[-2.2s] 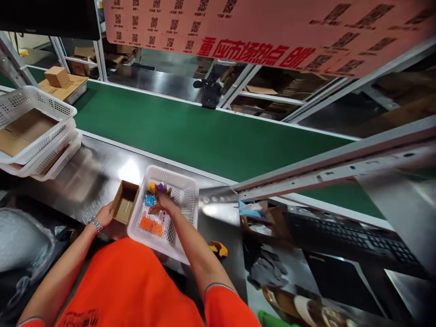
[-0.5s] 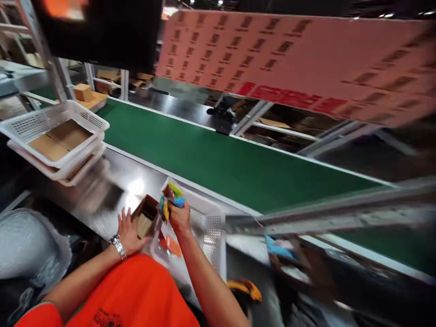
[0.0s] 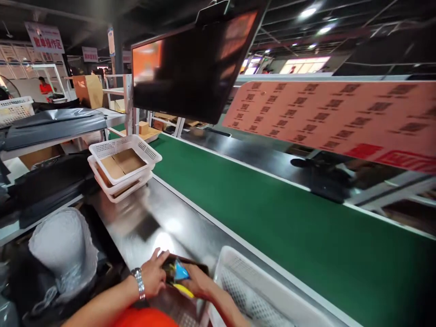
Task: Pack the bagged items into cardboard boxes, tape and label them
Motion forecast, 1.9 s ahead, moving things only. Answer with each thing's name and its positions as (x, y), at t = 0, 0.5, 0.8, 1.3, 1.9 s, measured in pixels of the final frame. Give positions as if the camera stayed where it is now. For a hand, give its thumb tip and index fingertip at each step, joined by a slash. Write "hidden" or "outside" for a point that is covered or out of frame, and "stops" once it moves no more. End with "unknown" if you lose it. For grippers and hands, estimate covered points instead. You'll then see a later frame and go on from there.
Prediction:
small brown cardboard box: (184, 275) (175, 270) (177, 271) (169, 270) (169, 270)
bunch of multicolored bagged items: (210, 266) (196, 274) (188, 278) stops
pink and white printed card: (223, 314) (223, 314) (223, 314) (243, 326) outside
left hand: (164, 293)/(166, 287) (157, 274)/(158, 279) (155, 262)/(155, 265) (202, 324)/(220, 313) (207, 323)/(211, 317)

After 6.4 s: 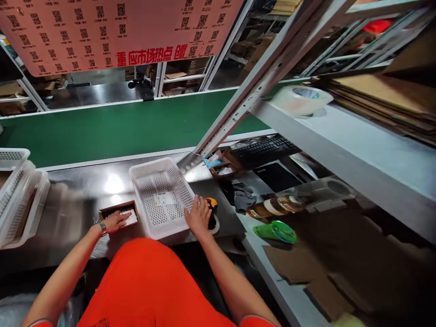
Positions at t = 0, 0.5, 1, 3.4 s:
small brown cardboard box: (119, 216) (122, 213) (138, 211) (134, 216)
pink and white printed card: (129, 217) (131, 215) (141, 214) hidden
white perforated plastic basket: (162, 196) (175, 177) stops
left hand: (127, 222)/(130, 212) (126, 222)/(130, 210) (140, 218)/(144, 212) (128, 205)/(124, 203)
right hand: (184, 206)/(189, 197) (200, 186)/(200, 183) unknown

